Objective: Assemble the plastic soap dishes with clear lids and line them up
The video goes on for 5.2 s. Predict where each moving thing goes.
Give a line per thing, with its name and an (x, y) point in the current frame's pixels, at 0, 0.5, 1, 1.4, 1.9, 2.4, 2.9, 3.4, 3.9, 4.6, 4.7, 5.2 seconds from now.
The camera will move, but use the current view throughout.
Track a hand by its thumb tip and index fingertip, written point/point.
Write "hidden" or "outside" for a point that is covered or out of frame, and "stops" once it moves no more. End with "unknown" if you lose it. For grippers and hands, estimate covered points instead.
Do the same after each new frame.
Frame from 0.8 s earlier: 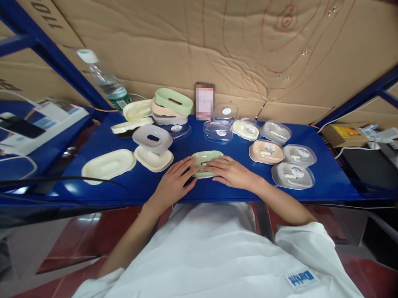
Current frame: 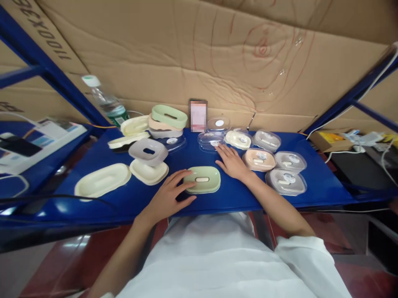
green slotted soap dish tray: (203, 180) (201, 178) (197, 176) (203, 175) (202, 170) (199, 172) (197, 172) (197, 173) (197, 173) (199, 177) (200, 175) (300, 138)
clear soap dish lid: (211, 144) (217, 151) (197, 172) (203, 174) (202, 168) (199, 171) (197, 170) (197, 171) (197, 172) (199, 176) (200, 174) (301, 136)
left hand: (194, 193)/(197, 184) (193, 191)/(196, 184) (191, 186)/(191, 169) (191, 188)/(195, 171) (191, 189)/(193, 169) (189, 185)/(190, 172) (187, 185)/(185, 172) (188, 184)/(186, 170) (189, 185)/(185, 168) (189, 189)/(186, 173) (189, 190)/(187, 171) (190, 191)/(195, 180)
right hand: (217, 159)/(214, 145) (218, 162)/(220, 153) (203, 188)/(196, 176) (214, 194)/(204, 178) (217, 175)/(203, 164) (211, 186)/(200, 173) (210, 184)/(198, 171) (211, 186)/(199, 175) (207, 186)/(197, 174) (208, 194)/(198, 178) (207, 192)/(198, 173) (302, 144)/(307, 133)

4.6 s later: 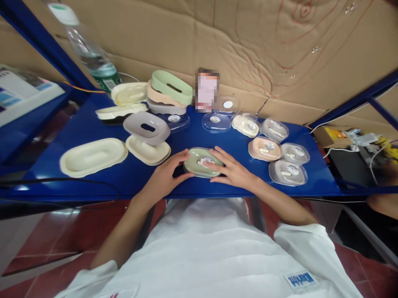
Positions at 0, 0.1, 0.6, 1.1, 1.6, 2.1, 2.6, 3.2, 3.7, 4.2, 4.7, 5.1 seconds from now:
green slotted soap dish tray: (203, 163) (205, 161) (309, 133) (298, 136) stops
clear soap dish lid: (205, 161) (206, 160) (310, 131) (299, 134) stops
clear soap dish lid: (216, 123) (216, 123) (216, 123) (216, 123) (214, 142) (204, 141) stops
left hand: (194, 175)/(190, 157) (194, 175)/(191, 155) (195, 176)/(199, 165) (211, 172)/(219, 164) (211, 151)/(218, 143) (202, 150)/(209, 143) (202, 135)/(201, 123) (166, 104)/(163, 87) (142, 122)/(161, 111) unknown
right hand: (211, 181)/(202, 164) (211, 178)/(204, 159) (309, 139)/(316, 128) (302, 131)/(303, 128) (242, 128)/(233, 118) (240, 115)/(242, 113) (219, 180)/(215, 171) (215, 162)/(209, 143) (217, 158)/(212, 142) (216, 159)/(209, 146) stops

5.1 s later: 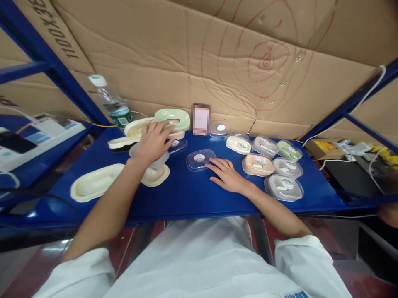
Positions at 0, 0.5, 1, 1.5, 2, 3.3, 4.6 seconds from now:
green slotted soap dish tray: (172, 121) (172, 122) (202, 168) (204, 173) (205, 172) (206, 172) (198, 170)
cream soap dish base: (238, 145) (238, 145) (238, 145) (235, 142) (239, 141) (239, 145) (200, 183)
clear soap dish lid: (201, 161) (201, 161) (218, 157) (217, 153) stops
left hand: (173, 139)/(175, 127) (173, 136)/(176, 130) (196, 179)/(199, 179) (201, 185)/(206, 184) (202, 184)/(207, 183) (202, 183)/(207, 182) (192, 179)/(194, 180)
right hand: (211, 178)/(205, 166) (211, 178)/(206, 165) (221, 166)/(220, 156) (235, 153)/(236, 148) (235, 157)/(231, 146) (238, 151)/(235, 147) (207, 182)/(205, 168)

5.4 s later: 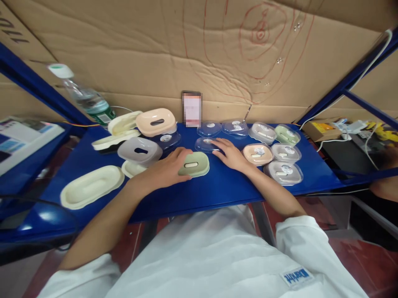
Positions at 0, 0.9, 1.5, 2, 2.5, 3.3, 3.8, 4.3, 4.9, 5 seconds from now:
green slotted soap dish tray: (193, 165) (198, 157) (201, 166) (334, 173) (311, 165) stops
clear soap dish lid: (208, 145) (198, 155) (201, 163) (336, 171) (312, 163) stops
gray slotted soap dish tray: (140, 151) (140, 151) (140, 151) (140, 151) (140, 151) (138, 151) (176, 157) (174, 156) (179, 150) (186, 146)
cream soap dish base: (134, 169) (134, 169) (134, 169) (134, 169) (134, 169) (142, 169) (175, 175) (205, 169) (206, 166) (200, 166)
clear soap dish lid: (210, 129) (210, 129) (210, 129) (210, 129) (211, 129) (200, 157) (211, 142) stops
left hand: (190, 175)/(192, 155) (195, 167)/(196, 146) (197, 179)/(201, 152) (207, 178)/(220, 165) (220, 145)/(223, 135) (153, 185)/(156, 168) (193, 198)/(207, 191) (200, 193)/(213, 183) (182, 161)/(186, 154) (187, 158)/(190, 151)
right hand: (214, 152)/(210, 142) (204, 168)/(196, 155) (209, 178)/(201, 153) (324, 176)/(348, 167) (317, 167)/(333, 165) (211, 177)/(204, 169) (209, 174)/(191, 165) (215, 170)/(196, 158) (208, 172)/(204, 169) (210, 169)/(198, 164)

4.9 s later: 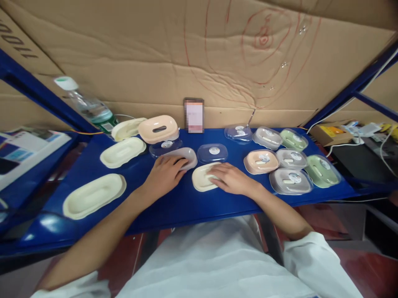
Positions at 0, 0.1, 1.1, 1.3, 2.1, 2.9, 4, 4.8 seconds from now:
gray slotted soap dish tray: (182, 158) (187, 154) (205, 169) (204, 168) (194, 165) (201, 170) (201, 170) (203, 159)
clear soap dish lid: (213, 153) (213, 153) (213, 153) (213, 153) (223, 150) (200, 168) (201, 169) (203, 156)
left hand: (184, 168)/(188, 161) (189, 166)/(192, 158) (199, 184)/(205, 171) (199, 183)/(204, 170) (188, 178)/(188, 165) (198, 184)/(196, 153) (197, 182)/(198, 156) (204, 173)/(199, 154)
right hand: (211, 181)/(206, 177) (213, 178)/(201, 172) (213, 179)/(203, 173) (211, 177)/(203, 173) (220, 162)/(219, 149) (207, 182)/(199, 171) (237, 143)/(234, 124) (236, 143)/(229, 130)

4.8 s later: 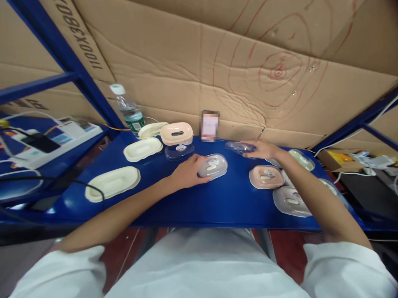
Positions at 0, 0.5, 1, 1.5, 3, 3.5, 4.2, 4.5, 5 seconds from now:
gray slotted soap dish tray: (212, 166) (236, 158) stops
clear soap dish lid: (213, 164) (237, 156) stops
clear soap dish lid: (239, 147) (228, 165) (208, 169) (212, 163) (218, 161) (218, 161) (219, 160) (214, 164) (217, 163)
cream soap dish base: (113, 183) (113, 183) (114, 181) (185, 180) (200, 192) hidden hidden hidden hidden
peach slotted soap dish tray: (177, 133) (177, 133) (177, 133) (177, 133) (202, 180) (202, 181) (203, 181) (201, 185) (200, 186)
gray slotted soap dish tray: (182, 146) (182, 146) (182, 146) (182, 146) (182, 146) (178, 139) (191, 144) stops
left hand: (210, 181)/(207, 162) (214, 167)/(213, 150) (132, 191)/(135, 183) (183, 165)/(189, 162) (201, 177)/(207, 169) (191, 146)/(185, 132) (193, 152)/(194, 145) (198, 192)/(199, 171) (196, 199)/(199, 187)
right hand: (242, 157)/(237, 144) (231, 180)/(228, 165) (218, 186)/(211, 169) (229, 182)/(209, 174) (211, 191)/(208, 178) (208, 194)/(200, 185) (224, 169)/(220, 161) (223, 172)/(218, 166) (217, 175)/(220, 166)

